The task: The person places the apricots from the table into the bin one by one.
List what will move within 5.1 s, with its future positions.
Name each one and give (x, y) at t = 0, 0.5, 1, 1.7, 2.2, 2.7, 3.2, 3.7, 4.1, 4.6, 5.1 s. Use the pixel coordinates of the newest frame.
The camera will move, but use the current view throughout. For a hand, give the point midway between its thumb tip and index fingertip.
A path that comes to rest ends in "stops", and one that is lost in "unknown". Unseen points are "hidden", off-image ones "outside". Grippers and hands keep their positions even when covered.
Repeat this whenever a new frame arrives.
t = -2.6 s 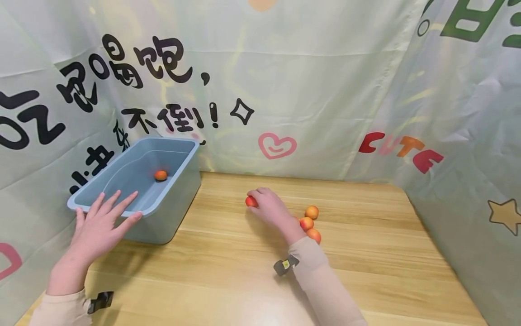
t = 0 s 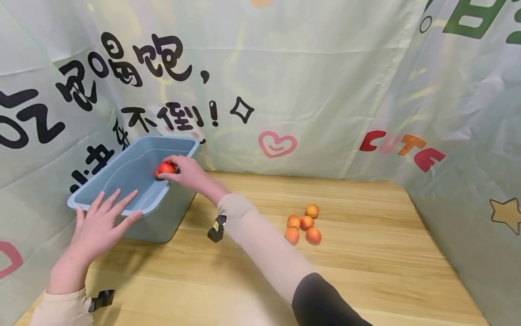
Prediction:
deep red apricot: (166, 169) (164, 172) (163, 174) (159, 184) stops
right hand: (163, 170) (162, 174) (163, 175) (169, 176) (177, 184) (191, 194) (214, 200) (237, 205) (255, 214) (272, 228) (285, 238)

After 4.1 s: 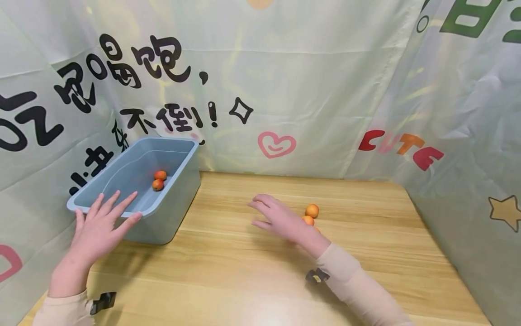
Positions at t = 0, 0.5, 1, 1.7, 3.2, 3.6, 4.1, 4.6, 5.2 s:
orange-red apricot: (292, 236) (292, 236) (292, 236) (288, 236) (243, 220) (226, 215) (213, 208) (198, 193) (185, 180)
right hand: (255, 214) (272, 228) (286, 238) (288, 237) (243, 223) (225, 218) (210, 210) (195, 194) (180, 180)

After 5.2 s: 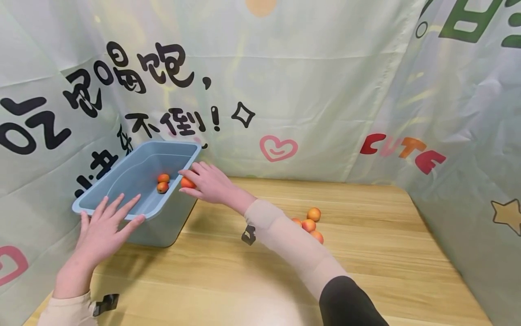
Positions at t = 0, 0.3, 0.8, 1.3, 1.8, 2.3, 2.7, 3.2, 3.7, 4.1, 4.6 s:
orange-red apricot: (187, 183) (180, 179) (171, 176) (169, 176) (171, 183) hidden hidden hidden hidden hidden hidden
right hand: (183, 183) (175, 178) (168, 174) (167, 177) (171, 178) (186, 184) (199, 190) (221, 198) (246, 203) (264, 211) (285, 218)

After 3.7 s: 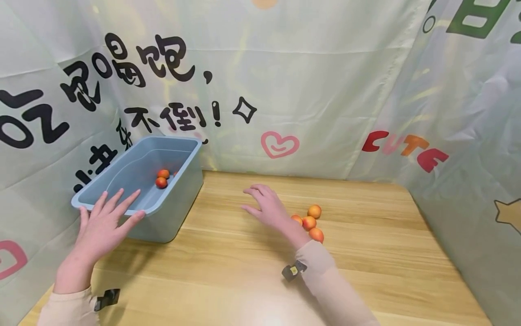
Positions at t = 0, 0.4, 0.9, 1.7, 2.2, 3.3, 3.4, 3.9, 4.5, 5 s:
yellow-orange apricot: (296, 221) (296, 221) (296, 221) (294, 221) (285, 219) (245, 210) (242, 209) (224, 200) (197, 189) (174, 181)
right hand: (247, 201) (265, 208) (286, 216) (296, 224) (285, 221) (245, 212) (241, 211) (222, 202) (195, 191) (171, 182)

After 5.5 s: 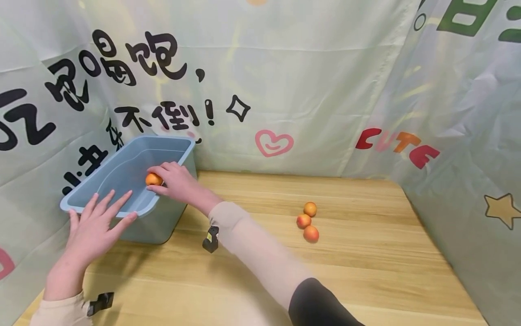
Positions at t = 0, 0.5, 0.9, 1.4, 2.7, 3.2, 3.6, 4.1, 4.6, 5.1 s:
right hand: (150, 181) (153, 179) (156, 177) (168, 184) (234, 195) (264, 200) (286, 207) (308, 223) (312, 235) (308, 238)

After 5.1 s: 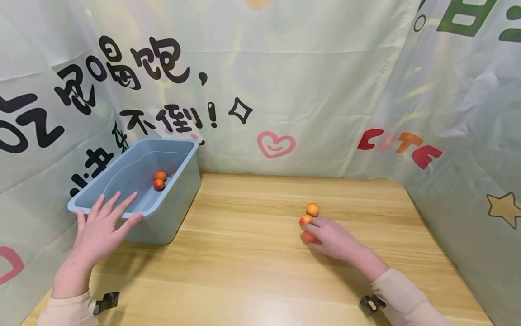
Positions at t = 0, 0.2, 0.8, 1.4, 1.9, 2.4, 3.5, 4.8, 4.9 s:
large orange-red apricot: (309, 236) (303, 236) (284, 233) (258, 230) (236, 225) (217, 214) (176, 182) (149, 207) (147, 209)
right hand: (310, 239) (303, 240) (283, 236) (257, 232) (236, 228) (216, 217) (173, 184) (164, 175) (164, 177)

